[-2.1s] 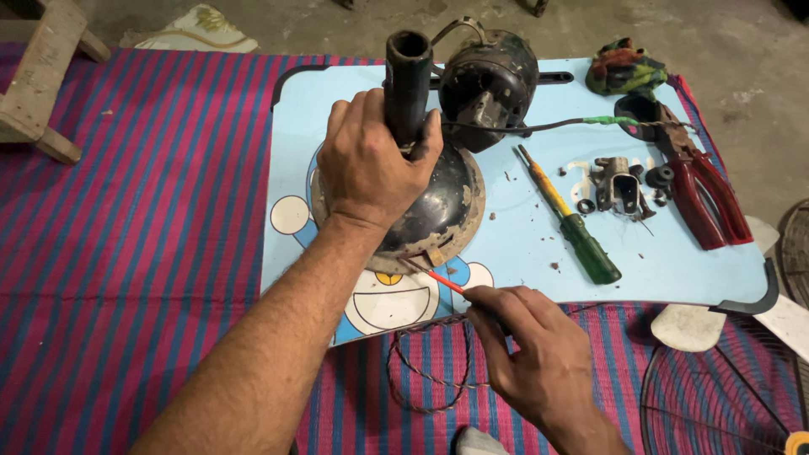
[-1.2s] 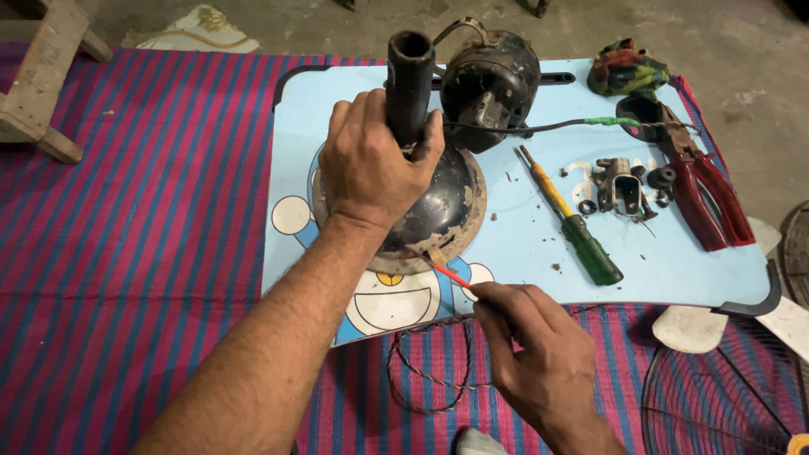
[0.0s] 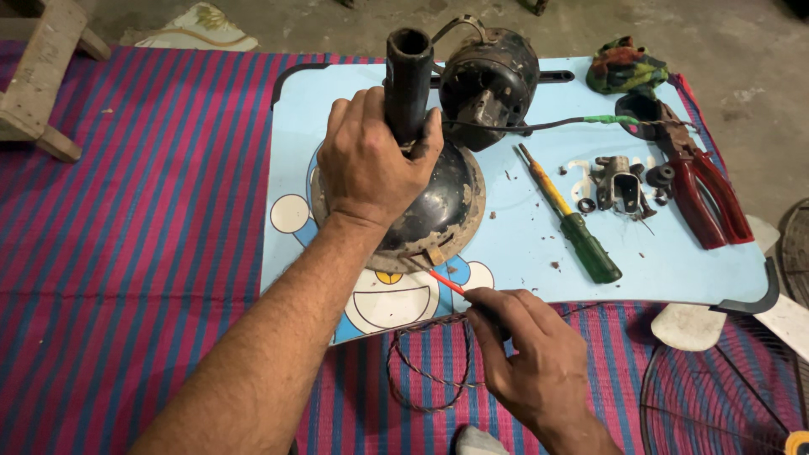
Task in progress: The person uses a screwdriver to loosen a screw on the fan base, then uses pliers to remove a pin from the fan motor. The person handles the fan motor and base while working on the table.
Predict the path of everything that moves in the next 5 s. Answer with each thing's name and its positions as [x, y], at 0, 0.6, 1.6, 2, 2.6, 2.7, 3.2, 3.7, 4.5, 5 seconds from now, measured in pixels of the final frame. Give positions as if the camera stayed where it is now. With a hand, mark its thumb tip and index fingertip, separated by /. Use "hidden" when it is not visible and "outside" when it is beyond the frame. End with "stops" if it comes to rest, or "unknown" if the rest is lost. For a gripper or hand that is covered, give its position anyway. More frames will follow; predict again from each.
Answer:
small red-shaft screwdriver with black handle: [466, 294] [464, 296] [471, 293] [463, 303] [467, 303] [458, 305] [476, 303] [475, 294] [464, 275] [461, 260]
right hand: [472, 316]/[475, 292] [466, 316]/[470, 294] [474, 309]/[474, 289] [475, 319]/[474, 299] [475, 323]/[479, 300] [466, 327]/[468, 304] [481, 322]/[486, 298] [481, 316]/[482, 292] [470, 292]/[468, 268] [482, 262]/[463, 254]

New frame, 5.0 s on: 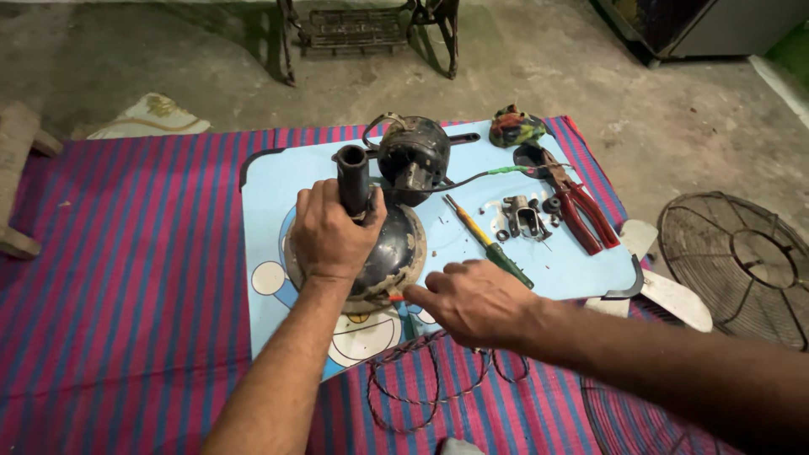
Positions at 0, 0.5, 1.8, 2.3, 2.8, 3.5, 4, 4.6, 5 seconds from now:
small red-shaft screwdriver with black handle: [412, 297] [420, 275] [457, 280] [439, 292] [451, 291] [455, 310] [457, 313] [477, 267] [464, 259]
right hand: [428, 296]/[413, 292] [433, 282]/[417, 273] [467, 297]/[460, 277] [448, 319]/[439, 289] [454, 304]/[451, 281] [460, 321]/[457, 306] [465, 323]/[460, 309] [466, 299]/[471, 266] [448, 295]/[453, 262]

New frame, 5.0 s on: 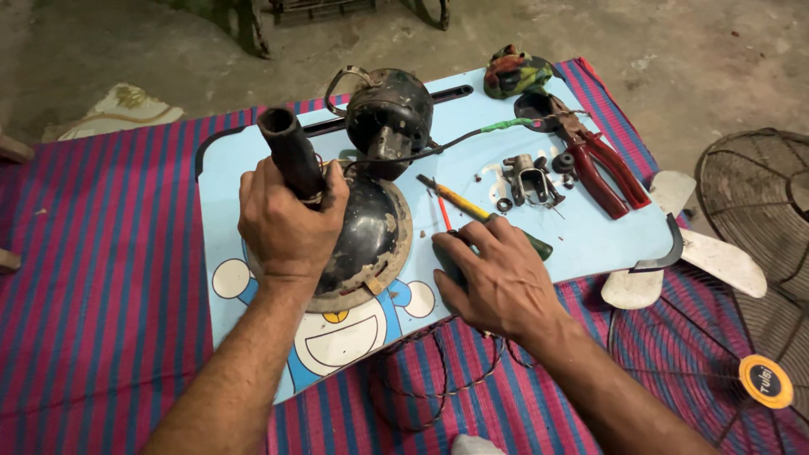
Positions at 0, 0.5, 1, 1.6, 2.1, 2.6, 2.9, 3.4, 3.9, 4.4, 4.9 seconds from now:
yellow-shaft screwdriver with green handle: [489, 219] [489, 219] [495, 223] [493, 227] [495, 219] [487, 246] [472, 283] [469, 299] [465, 297] [481, 282] [488, 225]
left hand: [339, 168]/[307, 173] [340, 169]/[311, 173] [346, 174]/[309, 170] [343, 177]/[314, 165] [334, 177]/[308, 171] [348, 191]/[276, 149] [343, 194]/[290, 168] [339, 185]/[297, 174] [339, 186]/[299, 178] [339, 187]/[295, 181] [339, 187]/[292, 186]
right hand: [437, 274]/[441, 235] [445, 270]/[447, 241] [493, 248]/[508, 209] [493, 243]/[505, 214] [495, 237]/[510, 209] [499, 266]/[496, 244] [479, 303]/[476, 276] [475, 309]/[471, 287] [470, 307]/[470, 288] [488, 290]/[487, 271] [495, 252]/[493, 226]

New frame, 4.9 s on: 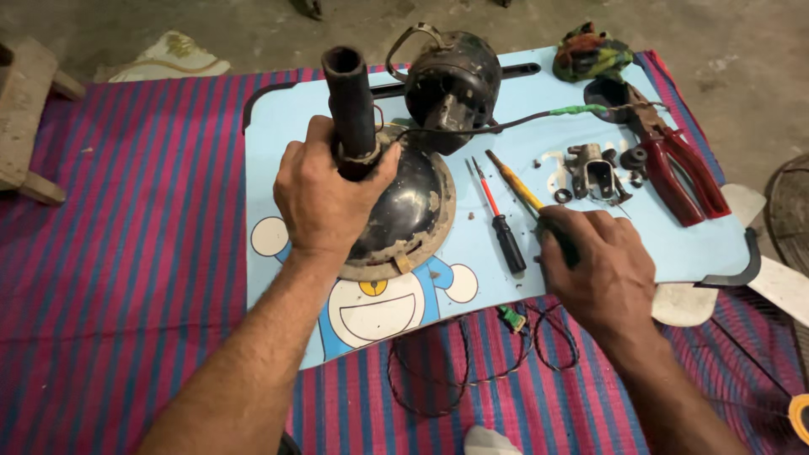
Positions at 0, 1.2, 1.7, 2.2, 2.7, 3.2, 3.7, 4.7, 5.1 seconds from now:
right hand: [547, 242]/[549, 215] [409, 266]/[428, 249] [424, 252]/[435, 239] [396, 276]/[445, 239] [395, 281]/[439, 254] [398, 280]/[427, 262] [392, 286]/[401, 267] [392, 282]/[404, 265] [397, 276]/[423, 255]

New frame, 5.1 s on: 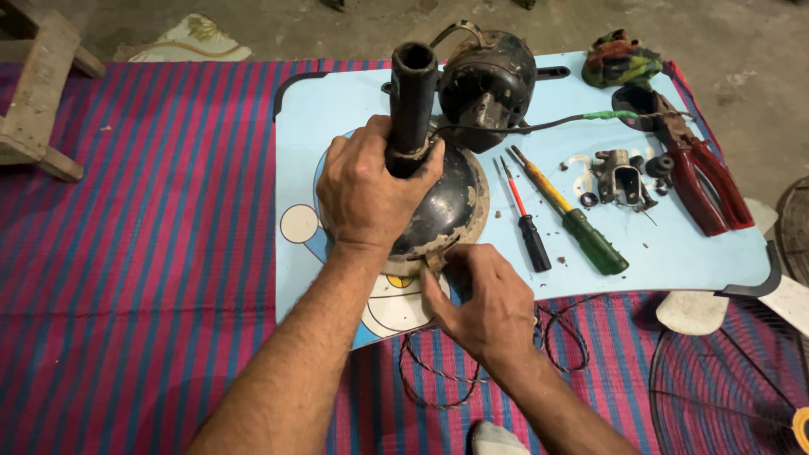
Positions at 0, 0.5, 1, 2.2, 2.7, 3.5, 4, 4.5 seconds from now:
left hand: [438, 147]/[398, 135] [436, 146]/[398, 137] [438, 146]/[398, 135] [438, 147]/[400, 138] [441, 148]/[400, 138] [438, 156]/[414, 116] [438, 161]/[419, 104] [436, 152]/[404, 120]
right hand: [425, 273]/[453, 254] [437, 265]/[457, 248] [443, 263]/[466, 244] [441, 266]/[458, 254] [442, 266]/[460, 252] [462, 255]/[485, 248] stops

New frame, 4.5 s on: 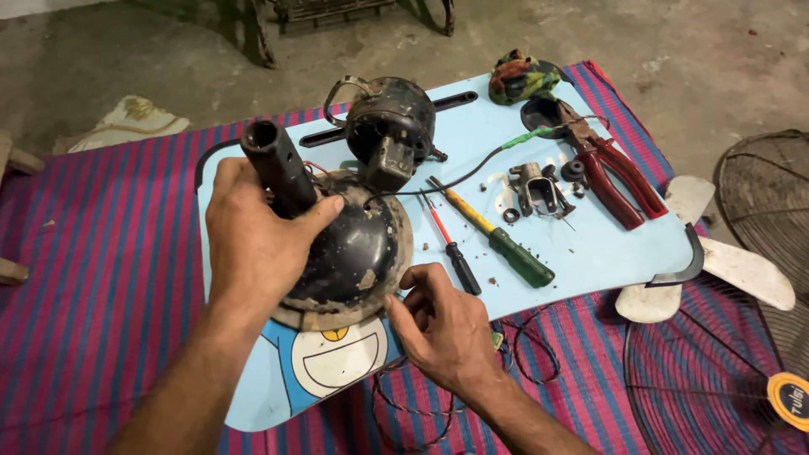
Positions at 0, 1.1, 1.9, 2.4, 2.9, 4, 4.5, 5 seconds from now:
left hand: [336, 206]/[297, 184] [337, 219]/[281, 182] [330, 221]/[268, 184] [329, 224]/[272, 184] [327, 226]/[278, 177] [322, 238]/[299, 185] [322, 232]/[299, 177] [319, 227]/[292, 181]
right hand: [389, 301]/[410, 284] [384, 310]/[402, 286] [306, 247]/[305, 145] [301, 221]/[288, 146] [306, 215]/[300, 162] [361, 250]/[347, 209] [362, 238]/[362, 201] [361, 231]/[366, 194]

